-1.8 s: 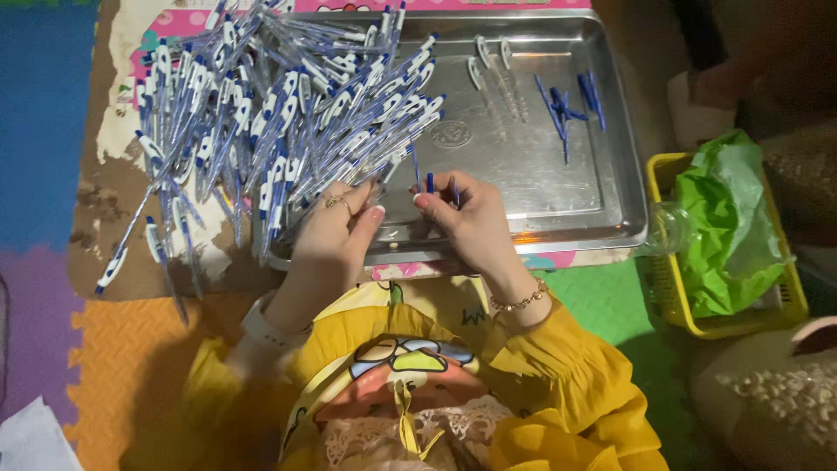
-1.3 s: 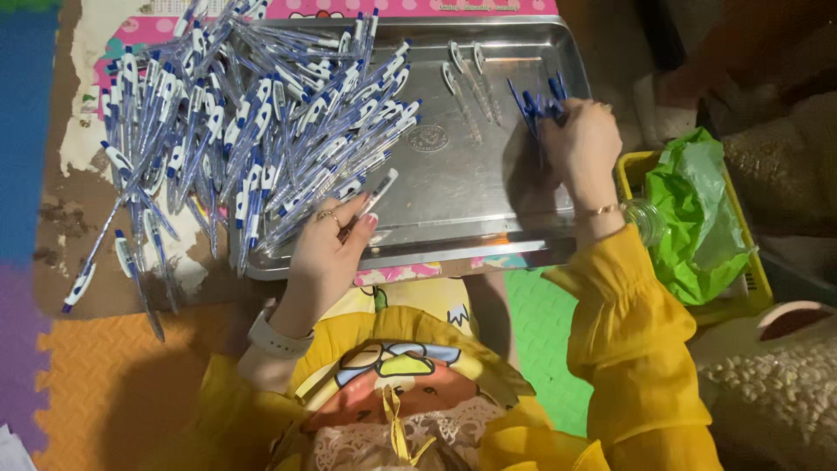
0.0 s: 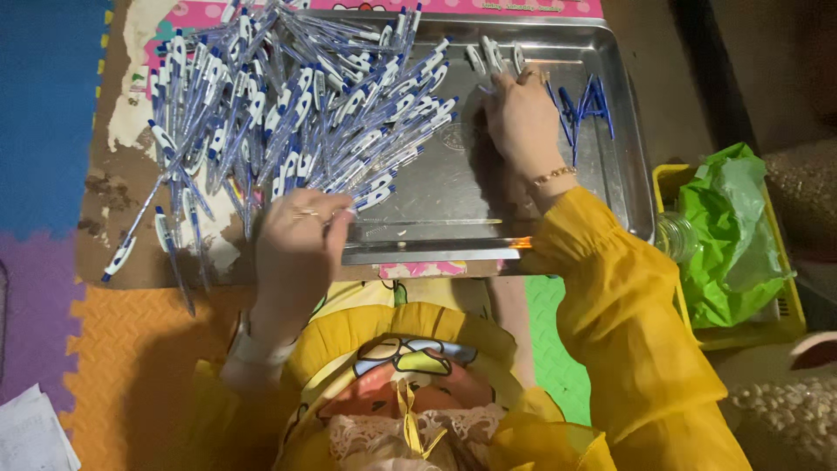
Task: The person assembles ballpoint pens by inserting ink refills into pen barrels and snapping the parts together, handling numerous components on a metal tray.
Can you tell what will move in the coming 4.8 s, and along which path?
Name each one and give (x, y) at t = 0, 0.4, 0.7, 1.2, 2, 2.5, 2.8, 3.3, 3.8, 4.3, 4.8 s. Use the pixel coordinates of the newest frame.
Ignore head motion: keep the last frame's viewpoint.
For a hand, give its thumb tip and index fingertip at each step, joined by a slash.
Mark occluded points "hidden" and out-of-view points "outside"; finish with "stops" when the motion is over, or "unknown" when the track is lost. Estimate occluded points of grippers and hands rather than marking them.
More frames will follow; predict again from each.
clear pen with white clip: (361, 204) (359, 200) (371, 199) (378, 206) (378, 199) (376, 209) (357, 205) (365, 194) (361, 198) (371, 189) (459, 144)
thin blue ink refill: hidden (420, 162) (398, 199) (393, 204) (388, 202) (446, 164) (496, 150) (442, 183) (440, 185) (413, 204) (487, 149)
blue pen plunger: hidden hidden hidden hidden hidden (410, 177) (455, 161) (416, 179) (408, 182) (387, 190) (470, 140)
left hand: (346, 210)/(345, 202) (347, 213)/(337, 209) (366, 213)/(367, 197) (374, 220)/(378, 201) (374, 218)/(372, 194) (358, 218)/(375, 214) (350, 217)/(355, 202) (376, 187)/(371, 187) (359, 200)/(370, 187) (369, 196)/(393, 158) (375, 219)/(370, 186)
right hand: (486, 92)/(496, 81) (427, 176)/(418, 164) (399, 203)/(399, 195) (396, 210)/(392, 197) (390, 203)/(389, 191) (429, 152)/(414, 153) (470, 132)/(460, 136) (410, 193)/(396, 188) (404, 199)/(394, 195) (398, 194)/(387, 181) (446, 153)/(459, 156)

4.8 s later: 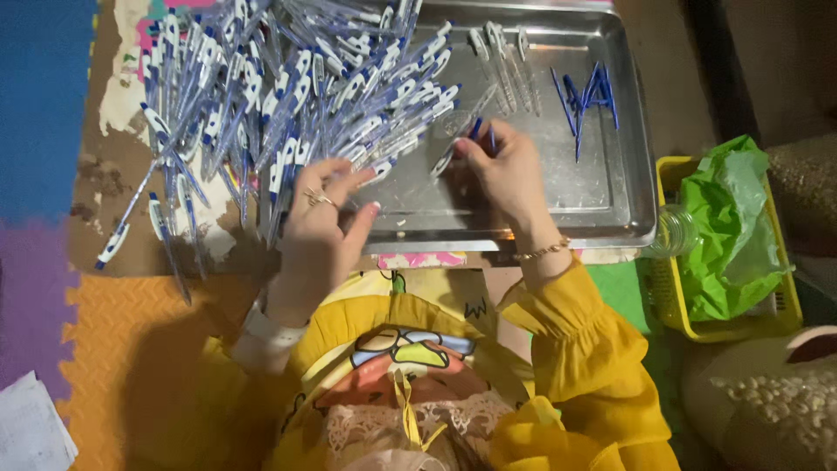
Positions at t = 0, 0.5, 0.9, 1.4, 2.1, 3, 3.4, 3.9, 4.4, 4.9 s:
clear pen with white clip: (463, 133) (467, 135) (467, 136) (457, 158) (463, 170) (462, 170) (465, 175) (485, 132) (471, 85) (471, 85)
thin blue ink refill: (492, 139) (498, 142) (499, 140) (496, 175) (546, 146) (526, 156) (535, 156) (509, 162) (498, 145) (488, 131)
blue pen plunger: (475, 130) (479, 133) (480, 132) (471, 155) (525, 136) (507, 140) (515, 144) (505, 139) (557, 107) (600, 81)
thin blue ink refill: hidden hidden hidden hidden (409, 207) (362, 201) (369, 198) (355, 193) (358, 191) (367, 199)
left hand: (376, 210)/(372, 176) (382, 213)/(386, 193) (383, 214)/(388, 197) (424, 210)/(431, 183) (394, 216)/(398, 192) (341, 217)/(350, 199) (344, 215)/(357, 205) (345, 215)/(363, 200) (339, 207)/(355, 188) (364, 208)/(369, 206)
right hand: (450, 143)/(463, 146) (461, 144)/(474, 149) (459, 142)/(470, 149) (444, 168)/(449, 164) (501, 139)/(500, 147) (478, 152)/(482, 148) (488, 155)/(492, 154) (519, 131)/(502, 120) (485, 111)/(477, 96) (598, 92)/(613, 64)

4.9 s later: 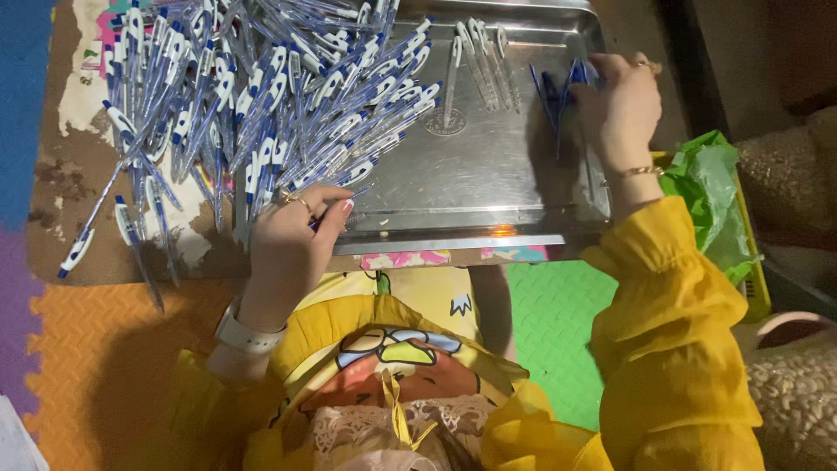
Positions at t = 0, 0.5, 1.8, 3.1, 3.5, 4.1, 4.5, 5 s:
clear pen with white clip: (451, 81) (462, 62) (463, 69) stops
clear pen with white clip: hidden hidden hidden (346, 182) (347, 172) (359, 192) (360, 193) (364, 182)
thin blue ink refill: (469, 126) (460, 114) hidden (416, 172) (384, 178) (377, 186) stops
thin blue ink refill: (347, 198) (328, 205) (563, 115) hidden hidden hidden hidden hidden
left hand: (345, 207)/(349, 205) (337, 200)/(337, 208) (327, 221)/(322, 202) (345, 196)/(329, 190) (340, 185)/(336, 178) (355, 200)/(359, 178) (357, 209)/(359, 183) (361, 195)/(362, 169)
right hand: (576, 87)/(591, 59) (459, 115)/(460, 96) (551, 135)/(553, 129) (420, 181)/(417, 181) (392, 186)/(382, 178) (384, 192)/(378, 178) (380, 194)/(374, 183) (383, 187)/(378, 174)

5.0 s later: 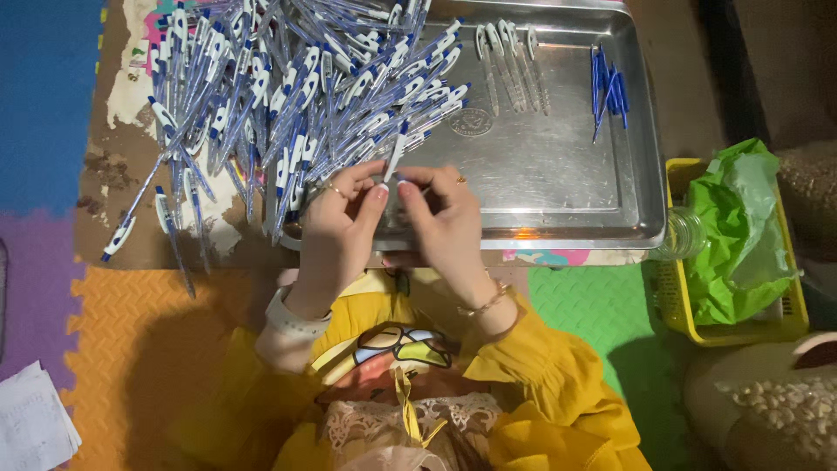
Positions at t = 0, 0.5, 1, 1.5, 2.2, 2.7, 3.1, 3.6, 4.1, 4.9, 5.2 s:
clear pen with white clip: (386, 179) (393, 185) (370, 183) (345, 183) (360, 180) (374, 168) (424, 156) (539, 69) stops
clear pen with white clip: hidden hidden hidden hidden hidden hidden hidden hidden (388, 151) (391, 171) (389, 173)
thin blue ink refill: (399, 182) (466, 147) (470, 159) (500, 148) (506, 155) (479, 172) (458, 186) (455, 164) (453, 142) (411, 175) (409, 172)
blue pen plunger: hidden (428, 157) (462, 157) (493, 157) (497, 159) (610, 85) hidden hidden hidden hidden hidden
thin blue ink refill: hidden hidden (414, 157) (443, 159) (463, 174) (584, 76) stops
left hand: (382, 192)/(385, 167) (373, 195)/(395, 188) (354, 192)/(369, 181) (343, 198)/(343, 191) (362, 198)/(356, 191) (371, 189)/(376, 165) (444, 183)/(430, 159) (373, 215)/(383, 204) (388, 161)/(376, 157) (372, 175)/(391, 173) (369, 175)/(390, 174)
right hand: (405, 185)/(400, 173) (445, 141)/(434, 141) (441, 149)/(429, 152) (466, 141)/(464, 152) (463, 156)/(469, 151) (600, 100)/(610, 80) (445, 191)/(442, 181) (546, 85)/(555, 86) (454, 153)/(442, 144) (413, 180)/(412, 165) (412, 175)/(411, 162)

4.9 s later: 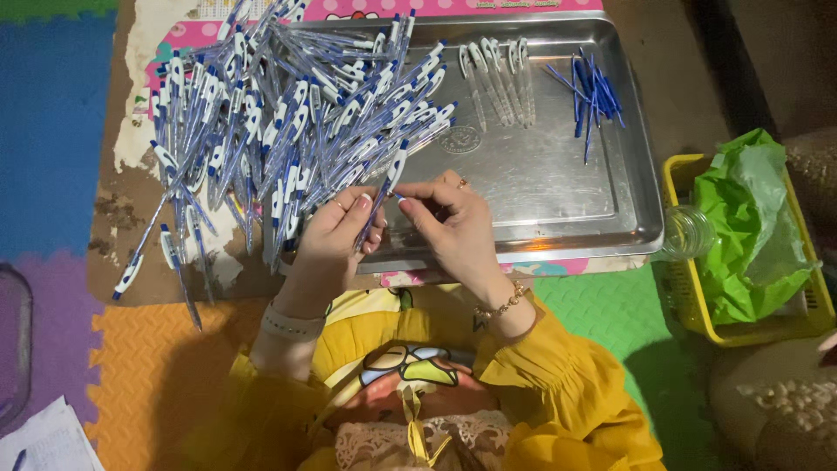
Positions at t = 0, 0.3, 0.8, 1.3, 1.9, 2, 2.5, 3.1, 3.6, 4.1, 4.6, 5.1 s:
clear pen with white clip: (382, 194) (378, 196) (380, 196) (387, 193) (399, 210) (400, 211) (365, 208) (349, 205) (353, 207) (375, 197) (412, 175) (488, 84)
thin blue ink refill: (399, 198) (397, 194) (394, 196) (401, 194) (462, 167) (464, 168) (533, 147) (484, 164) (480, 170) (465, 191) (450, 212) (452, 195)
blue pen plunger: hidden hidden hidden hidden hidden hidden (487, 152) (474, 161) (461, 171) (598, 125) hidden hidden
thin blue ink refill: hidden hidden hidden hidden hidden hidden (419, 170) (448, 168) (439, 180) (592, 113) hidden hidden
left hand: (363, 199)/(382, 196) (361, 200)/(382, 196) (363, 201)/(385, 197) (369, 206)/(382, 195) (401, 218)/(402, 206) (394, 215)/(398, 206) (344, 214)/(354, 214) (329, 213)/(341, 216) (360, 223)/(350, 222) (366, 220)/(369, 196) (432, 196)/(427, 180) (354, 204)/(357, 198)
right hand: (402, 202)/(400, 188) (400, 198)/(399, 185) (397, 200)/(395, 190) (402, 197)/(401, 186) (430, 160)/(425, 167) (434, 162)/(427, 169) (516, 130)/(497, 133) (453, 156)/(451, 165) (440, 169)/(448, 185) (583, 132)/(604, 146) (440, 214)/(457, 224) (479, 101)/(478, 74)

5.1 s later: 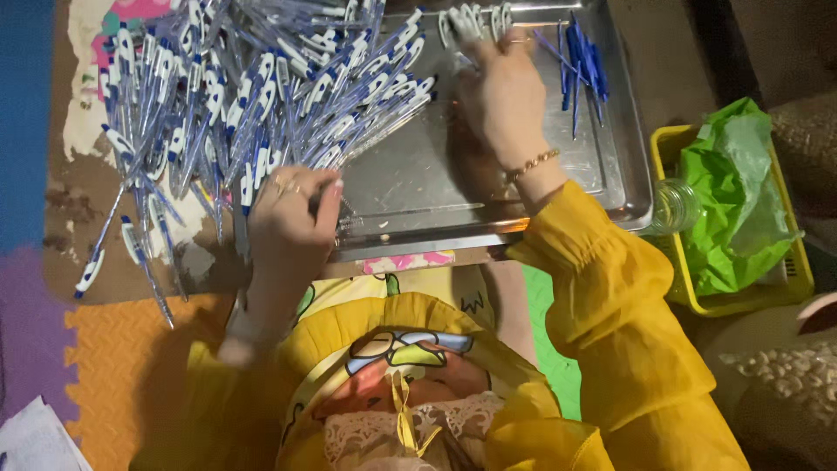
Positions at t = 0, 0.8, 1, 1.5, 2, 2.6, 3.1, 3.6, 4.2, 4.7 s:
clear pen with white clip: hidden (398, 131) (392, 167) (376, 189) (374, 197) (363, 198) (334, 210) (355, 189) (333, 198) (337, 180)
thin blue ink refill: (436, 175) (439, 144) (415, 173) (392, 192) (394, 195) (435, 176) (507, 128) (431, 171) (419, 178) (438, 169)
blue pen plunger: hidden hidden hidden hidden hidden (393, 157) (452, 136) (393, 202) (406, 189) (429, 167)
left hand: (331, 187)/(334, 181) (401, 150)/(396, 144) (375, 179)/(384, 171) (358, 196)/(377, 186) (353, 204)/(370, 192) (339, 209)/(353, 199) (325, 219)/(337, 222) (347, 191)/(343, 192) (337, 194)/(336, 192) (328, 179)/(316, 176)
right hand: (464, 71)/(463, 41) (444, 153)/(443, 141) (420, 176)/(420, 168) (396, 197)/(397, 186) (397, 199)/(397, 189) (410, 177)/(401, 165) (491, 108)/(472, 110) (398, 166)/(374, 172) (377, 202)/(373, 191) (404, 166)/(382, 169)

